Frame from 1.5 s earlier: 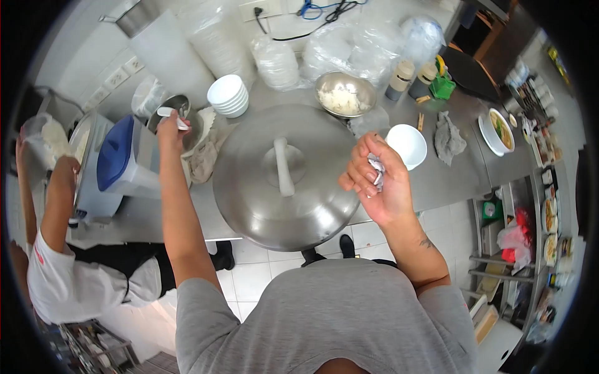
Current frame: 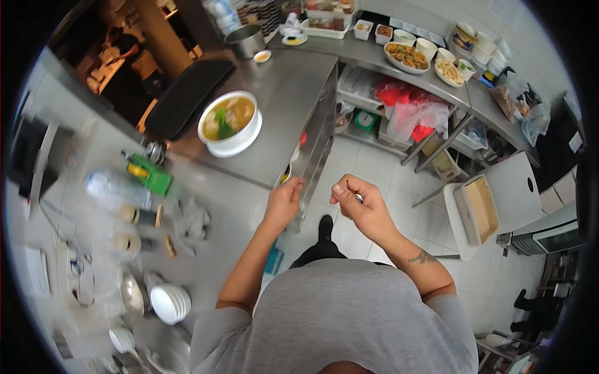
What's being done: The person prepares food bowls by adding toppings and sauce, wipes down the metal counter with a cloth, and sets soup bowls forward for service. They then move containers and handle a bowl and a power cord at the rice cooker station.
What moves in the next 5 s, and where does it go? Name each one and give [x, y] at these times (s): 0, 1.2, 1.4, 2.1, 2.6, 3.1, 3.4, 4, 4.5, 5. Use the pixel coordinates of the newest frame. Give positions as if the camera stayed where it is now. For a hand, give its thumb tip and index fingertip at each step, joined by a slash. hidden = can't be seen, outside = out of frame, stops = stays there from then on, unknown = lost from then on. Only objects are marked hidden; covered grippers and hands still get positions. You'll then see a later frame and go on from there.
pinch of chopped green onions: hidden hidden hidden [402, 40] [350, 16] [225, 112] [224, 122] stops
left hand: [298, 189]/[302, 181] [410, 27]/[407, 26] [409, 40]/[408, 35] [404, 33]/[405, 34] [348, 10]/[348, 9] [222, 103]/[223, 102] [207, 105]/[207, 106] [284, 38]/[281, 39] [439, 38]/[438, 38] [450, 59]/[450, 60]
right hand: [335, 186]/[336, 196] [469, 90]/[470, 96] stops

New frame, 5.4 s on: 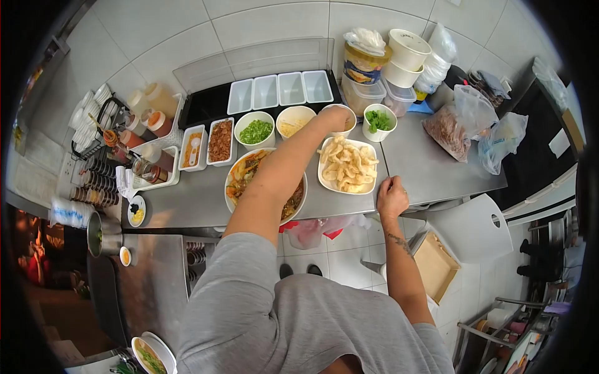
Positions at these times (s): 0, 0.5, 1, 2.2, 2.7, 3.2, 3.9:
pinch of shredded ginger: hidden hidden [340, 118] [342, 117] [299, 149] outside hidden
left hand: [342, 122]/[343, 122] [340, 120]/[342, 120] [337, 111]/[339, 110] [339, 103]/[340, 102] [303, 129]/[305, 126] [124, 356]/[123, 354] [135, 365]/[130, 361]
right hand: [389, 178]/[391, 185] [389, 178]/[391, 185] [390, 179]/[392, 187] [390, 180]/[392, 187] [387, 180]/[390, 183] [390, 177]/[394, 175] [176, 342]/[178, 338]

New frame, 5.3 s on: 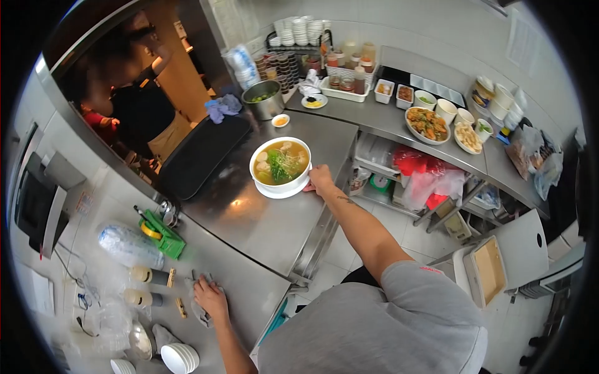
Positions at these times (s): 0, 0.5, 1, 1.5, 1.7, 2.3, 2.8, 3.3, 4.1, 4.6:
white bowl of soup on a saucer: [281, 165] [296, 151] [297, 152] [292, 151] [287, 151] [270, 150] stops
wooden clothespin: [181, 308] [181, 308] [181, 308] [181, 308] [181, 308] [181, 308] [181, 308] [170, 292] [177, 305] [181, 313]
left hand: [213, 286]/[202, 277] [210, 286]/[203, 275] [211, 286]/[206, 278] [213, 286]/[209, 279] [214, 285]/[208, 279] [258, 302]/[240, 296] [226, 318]/[216, 311] [175, 298]/[170, 290] [176, 304]/[170, 299] [248, 372]/[245, 367]
right hand: [311, 171]/[308, 172] [323, 163]/[318, 162] [323, 169]/[323, 165] [321, 162]/[317, 159] [317, 157]/[313, 155] [296, 158]/[293, 156] [302, 192]/[300, 190] [286, 232]/[284, 229] [276, 234]/[277, 230] [276, 234]/[279, 228]

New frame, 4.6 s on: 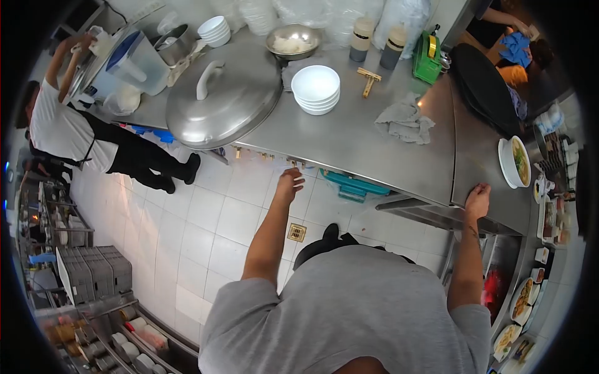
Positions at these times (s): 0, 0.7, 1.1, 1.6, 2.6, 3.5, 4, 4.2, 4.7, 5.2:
grey cloth: [405, 121] [405, 121] [405, 121] [405, 121] [405, 121] [401, 133] [389, 146] [389, 146] [394, 136] [402, 130]
wooden clothespin: hidden hidden [280, 167] [260, 166] [497, 148] stops
left hand: [300, 174]/[302, 169] [281, 165]/[282, 161] [274, 163]/[276, 163] [262, 169]/[262, 167] [495, 140]/[491, 135] [420, 143]/[419, 123] [235, 232]/[231, 212] [164, 265]/[162, 258] [231, 352]/[225, 346] [253, 369]/[260, 352]
right hand: [481, 185]/[482, 186] [481, 185]/[482, 186] [480, 186]/[482, 186] [481, 187]/[483, 188] [479, 186]/[482, 186] [443, 155]/[440, 155] [245, 197]/[240, 207] [228, 202]/[225, 184] [370, 135]/[380, 119] [371, 124]/[383, 113]

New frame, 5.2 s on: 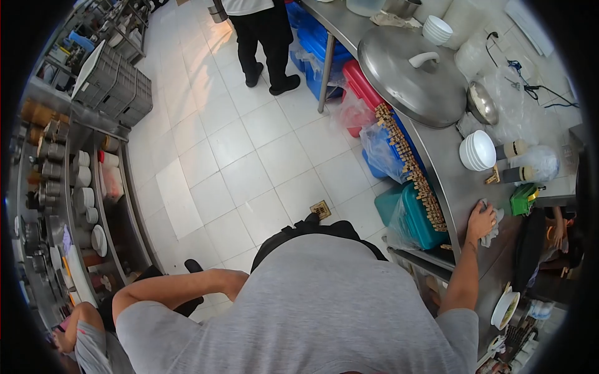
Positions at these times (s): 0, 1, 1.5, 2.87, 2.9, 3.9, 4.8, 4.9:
left hand: [248, 313]/[262, 297] [246, 305]/[249, 297] [248, 306]/[250, 299] [253, 311]/[258, 301] [253, 311]/[258, 301] [251, 304]/[255, 296] stops

